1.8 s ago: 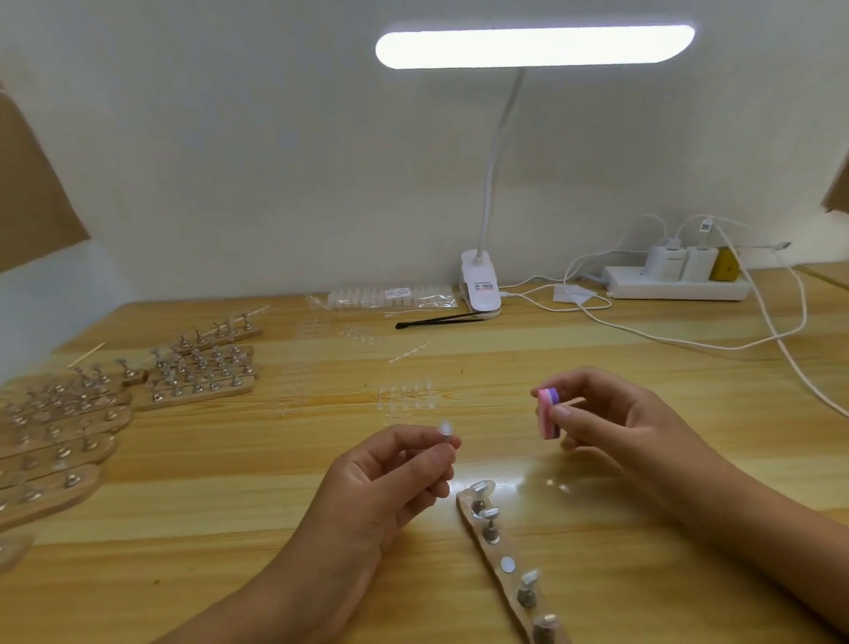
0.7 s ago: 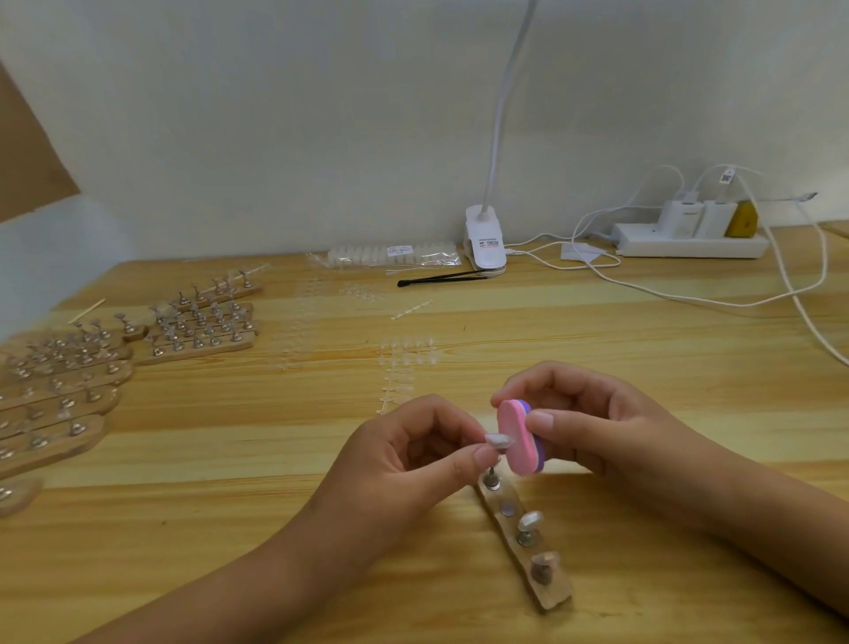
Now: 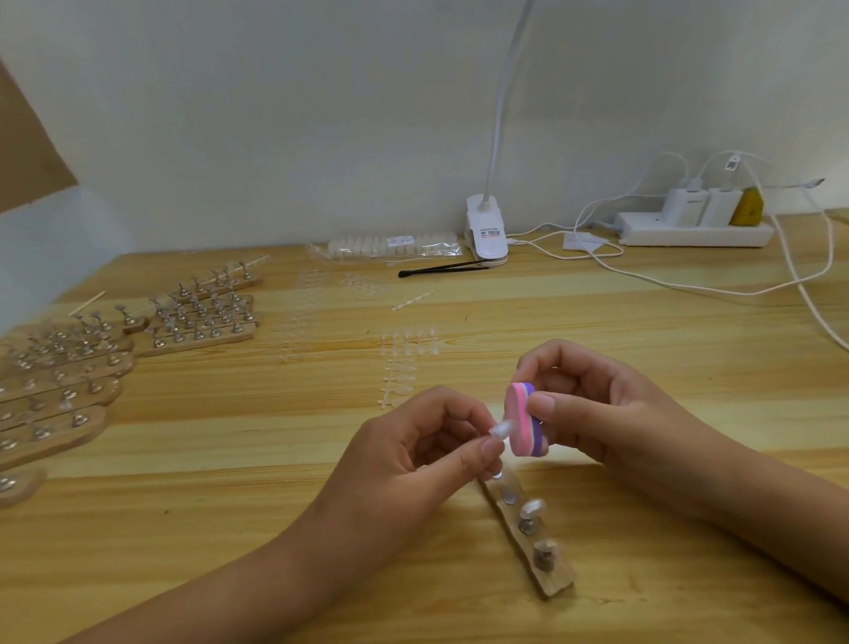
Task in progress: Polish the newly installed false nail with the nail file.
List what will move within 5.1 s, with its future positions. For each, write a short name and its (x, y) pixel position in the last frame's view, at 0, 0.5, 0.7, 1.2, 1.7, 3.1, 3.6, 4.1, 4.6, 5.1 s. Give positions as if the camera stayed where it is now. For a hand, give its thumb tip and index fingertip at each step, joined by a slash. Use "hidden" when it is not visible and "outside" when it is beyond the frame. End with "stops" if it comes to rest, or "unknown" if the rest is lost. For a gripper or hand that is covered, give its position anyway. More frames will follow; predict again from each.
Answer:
pink and purple nail buffer: (525, 420) (521, 441) (519, 426) (530, 398) (522, 423) (528, 434) (564, 411) (546, 446) (529, 433) (534, 438)
false nail on metal stand: (500, 432) (497, 428) (497, 428) (504, 426) (499, 424) (499, 428) (496, 421) (470, 400) (498, 422) (500, 426)
left hand: (501, 448)/(503, 435) (500, 447)/(493, 443) (502, 449)/(492, 445) (497, 445)/(499, 433) (495, 438)/(495, 430) (502, 445)/(506, 439) (495, 438)/(498, 427) (471, 418)/(476, 413) (493, 440)/(498, 429) (499, 445)/(509, 432)
right hand: (531, 405)/(516, 390) (522, 428)/(520, 406) (526, 417)/(521, 394) (544, 387)/(535, 371) (530, 412)/(524, 393) (536, 415)/(510, 392) (557, 392)/(522, 376) (539, 424)/(483, 397) (528, 425)/(515, 400) (525, 424)/(516, 403)

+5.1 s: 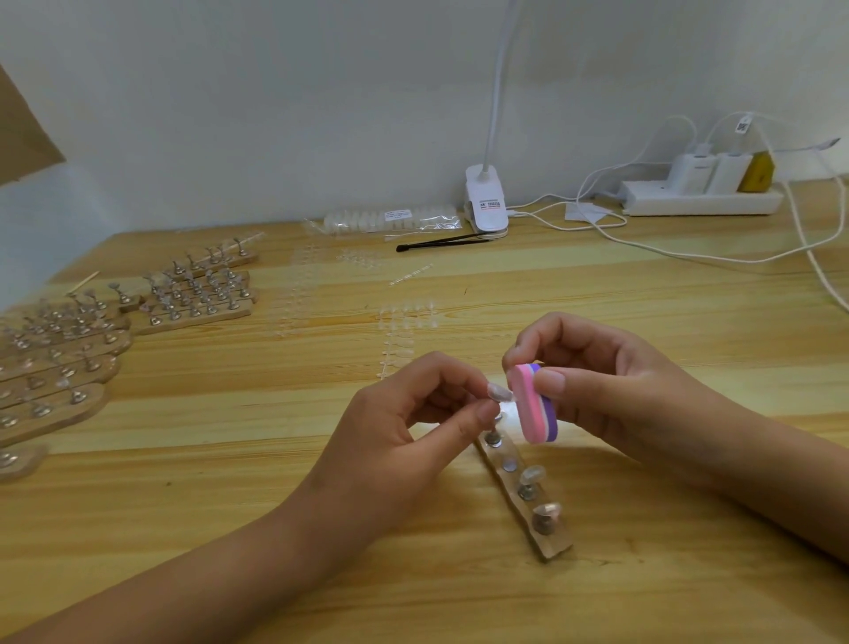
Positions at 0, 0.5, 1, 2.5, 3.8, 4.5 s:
pink and purple nail buffer: (533, 404) (528, 396) (532, 348) (514, 384) (526, 404) (508, 429)
left hand: (498, 411)/(508, 398) (495, 408)/(498, 400) (490, 402)/(498, 388) (491, 392)/(495, 380) (474, 368)/(508, 376) (481, 408)/(488, 395)
right hand: (524, 390)/(515, 369) (521, 388)/(513, 364) (551, 343)/(530, 311) (517, 394)/(509, 350) (523, 409)/(492, 369) (506, 416)/(505, 404)

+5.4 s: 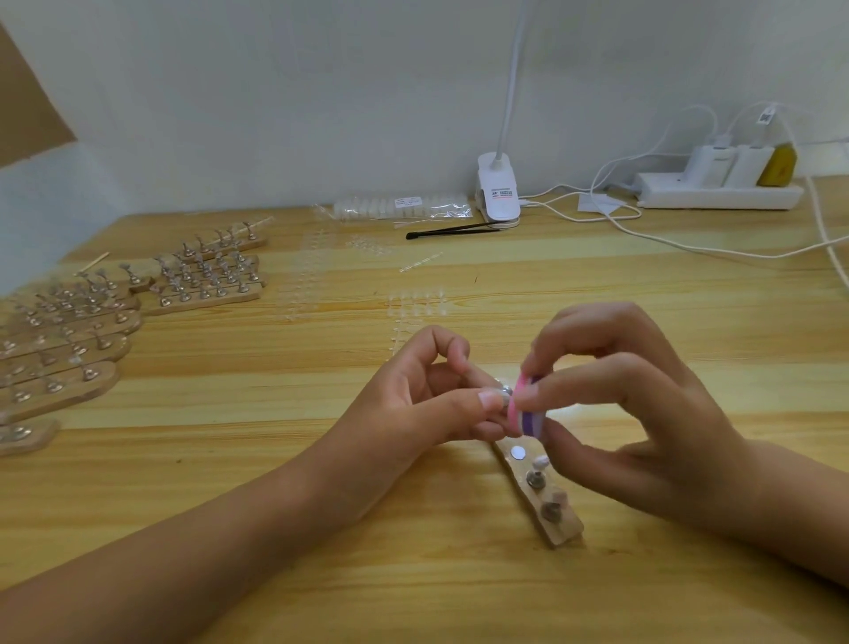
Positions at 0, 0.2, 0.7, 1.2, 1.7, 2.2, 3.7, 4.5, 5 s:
pink and purple nail buffer: (525, 405) (540, 368) (526, 382) (529, 355) (513, 418) (540, 384) (519, 414) (529, 404) (525, 380)
false nail on metal stand: (505, 394) (509, 403) (509, 398) (504, 403) (506, 409) (508, 414) (506, 402) (507, 407) (493, 395)
left hand: (495, 400)/(463, 370) (496, 406)/(459, 375) (497, 401)/(472, 380) (491, 405)/(470, 395) (490, 410)/(462, 399) (498, 420)/(465, 403) (498, 419)/(460, 400) (496, 420)/(466, 401) (483, 390)/(454, 391)
right hand: (526, 404)/(521, 387) (538, 378)/(532, 356) (534, 397)/(523, 382) (523, 387)/(517, 355) (508, 434)/(497, 425) (525, 407)/(519, 396) (530, 396)/(527, 377) (541, 379)/(528, 368) (539, 382)/(522, 345)

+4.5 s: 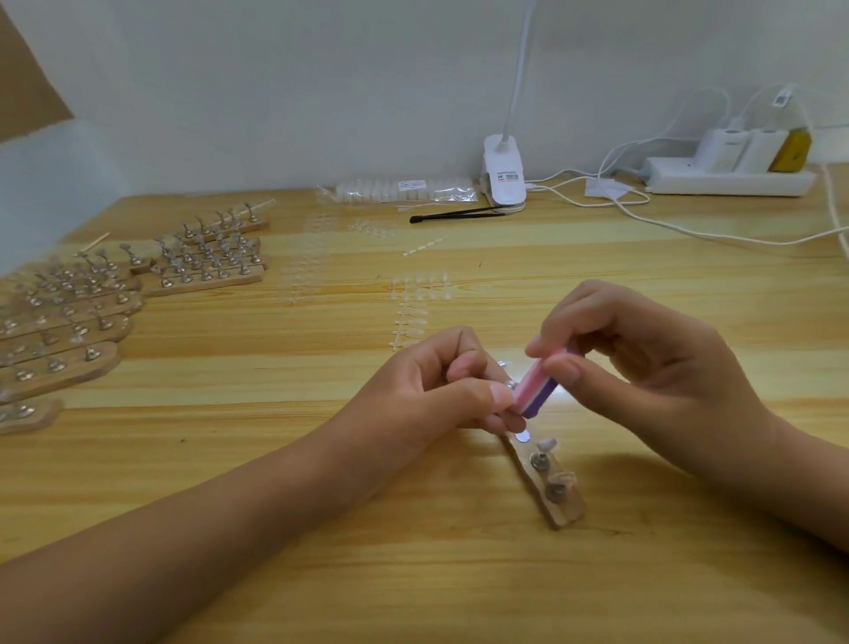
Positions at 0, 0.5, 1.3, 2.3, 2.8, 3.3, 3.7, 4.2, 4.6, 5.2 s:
pink and purple nail buffer: (536, 385) (532, 360) (521, 375) (515, 405) (544, 353) (540, 348) (526, 342) (528, 338) (535, 405) (528, 331)
false nail on metal stand: (513, 388) (499, 375) (501, 378) (505, 382) (507, 385) (509, 387) (504, 378) (509, 388) stops
left hand: (502, 400)/(471, 382) (490, 370)/(460, 371) (492, 383)/(460, 380) (498, 385)/(464, 381) (499, 389)/(463, 383) stops
right hand: (549, 360)/(535, 349) (546, 363)/(530, 325) (534, 364)/(513, 341) (532, 382)/(505, 362) (566, 345)/(527, 322) (570, 345)/(532, 318) (559, 331)/(527, 303) (568, 330)/(534, 304) (562, 372)/(521, 348) (573, 323)/(545, 292)

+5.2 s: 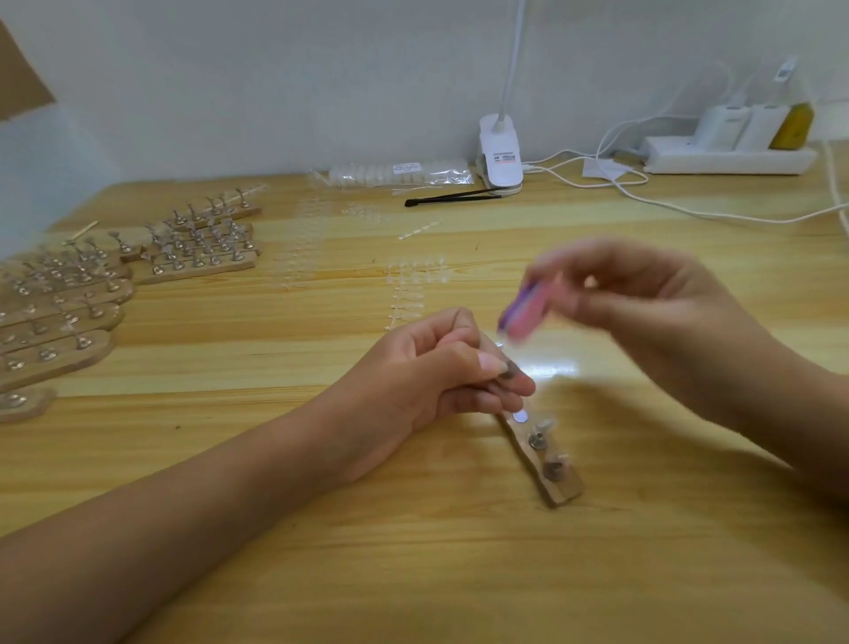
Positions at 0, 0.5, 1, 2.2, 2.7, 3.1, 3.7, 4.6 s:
pink and purple nail buffer: (525, 309) (523, 373) (528, 359) (591, 253) (596, 249) (593, 253) (550, 301) (547, 304)
false nail on metal stand: (505, 369) hidden hidden (518, 374) (478, 311) (404, 422) (377, 438) (532, 406)
left hand: (496, 373)/(457, 365) (501, 381)/(456, 365) (500, 375)/(455, 361) (513, 352)/(526, 356) (489, 317)/(496, 303) (457, 310)/(477, 295) (373, 435)/(410, 425) (538, 404)/(533, 401)
right hand: (571, 300)/(542, 270) (562, 349)/(527, 324) (568, 335)/(533, 310) (597, 257)/(590, 233) (605, 251)/(602, 231) (603, 252)/(595, 233) (570, 299)/(553, 285) (561, 300)/(553, 288)

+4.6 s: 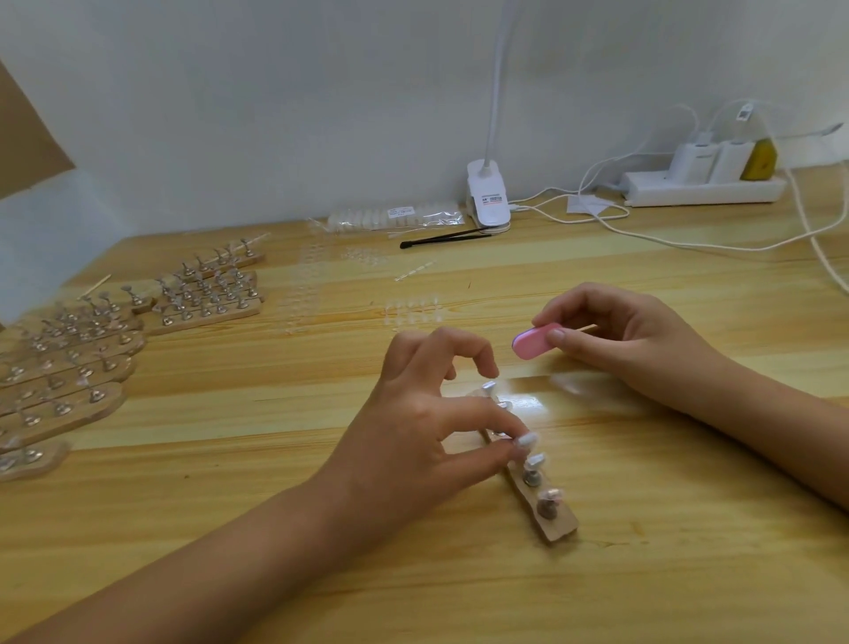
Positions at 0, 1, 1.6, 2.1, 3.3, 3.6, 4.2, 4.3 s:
pink and purple nail buffer: (536, 341) (535, 344) (534, 345) (537, 336) (499, 393) (498, 402) (482, 414) (497, 391)
false nail on metal stand: (533, 471) (512, 483) (489, 427) (469, 376) (473, 378) (481, 379) (478, 373) (480, 370)
wooden nail stand base strip: (527, 478) (536, 483) (543, 495) (524, 466) stops
left hand: (529, 442)/(525, 438) (529, 464)/(511, 463) (525, 466)/(519, 482) (484, 386)/(479, 373) (471, 383)/(468, 362) (474, 392)/(440, 375) (474, 385)/(432, 377) (475, 382)/(429, 377)
right hand: (549, 337)/(540, 326) (551, 339)/(538, 328) (548, 341)/(538, 330) (551, 332)/(538, 321) (525, 377)/(510, 357) (519, 375)/(500, 353) (508, 400)/(489, 376) (522, 378)/(502, 358)

